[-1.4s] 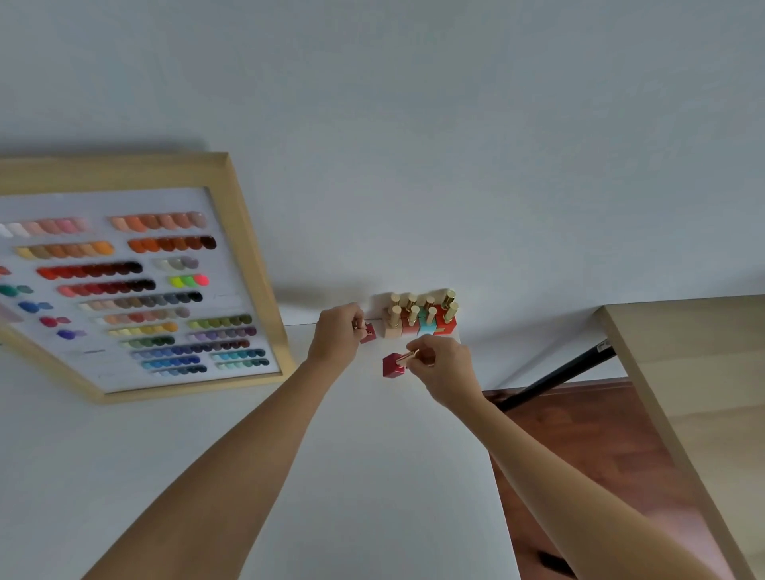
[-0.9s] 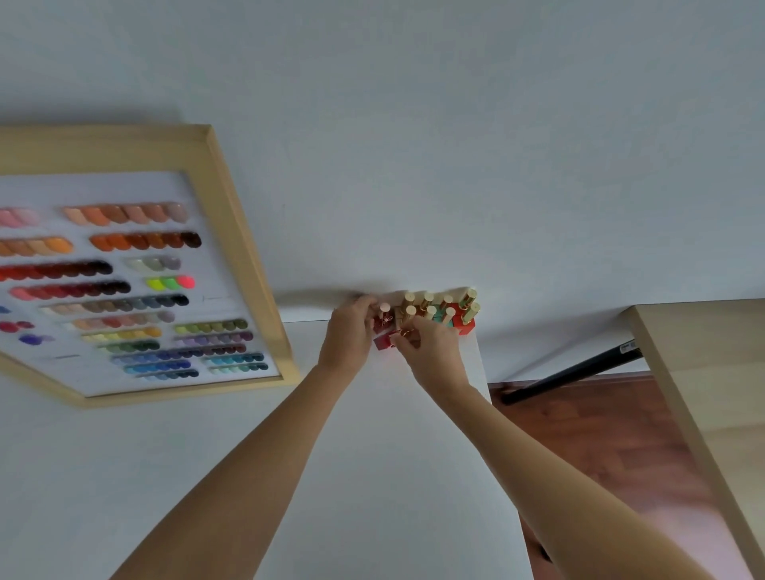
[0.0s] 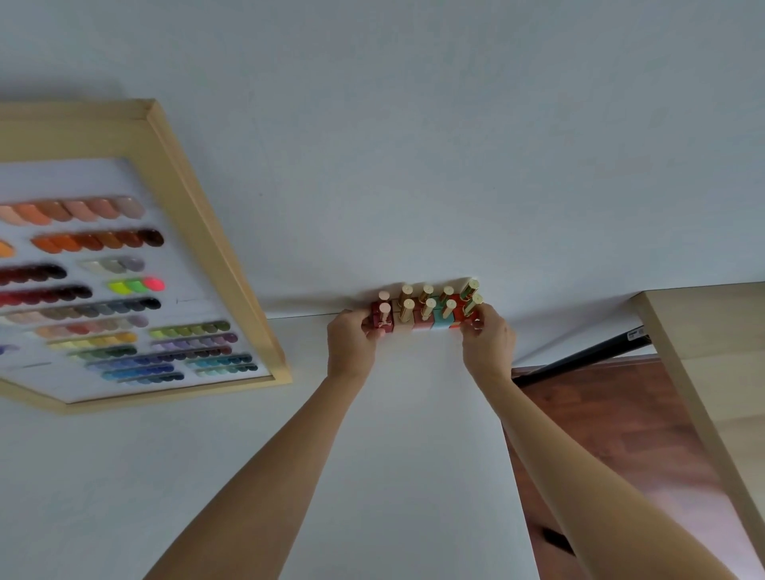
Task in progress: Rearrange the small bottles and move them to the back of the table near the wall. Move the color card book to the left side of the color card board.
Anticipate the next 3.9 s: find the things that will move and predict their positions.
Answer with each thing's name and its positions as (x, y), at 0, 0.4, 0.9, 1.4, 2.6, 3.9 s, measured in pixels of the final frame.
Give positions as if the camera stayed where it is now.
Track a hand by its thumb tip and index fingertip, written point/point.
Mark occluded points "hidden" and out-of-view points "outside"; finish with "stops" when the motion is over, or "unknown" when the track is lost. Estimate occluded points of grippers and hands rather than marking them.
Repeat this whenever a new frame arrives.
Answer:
open color card book: hidden hidden outside outside outside (67, 306)
left hand: (379, 331)/(379, 321) (379, 336)/(373, 328) (368, 415)/(358, 377) outside outside outside
right hand: (469, 321)/(467, 313) (470, 329)/(483, 307) (463, 395)/(455, 373) outside/(8, 579) outside outside

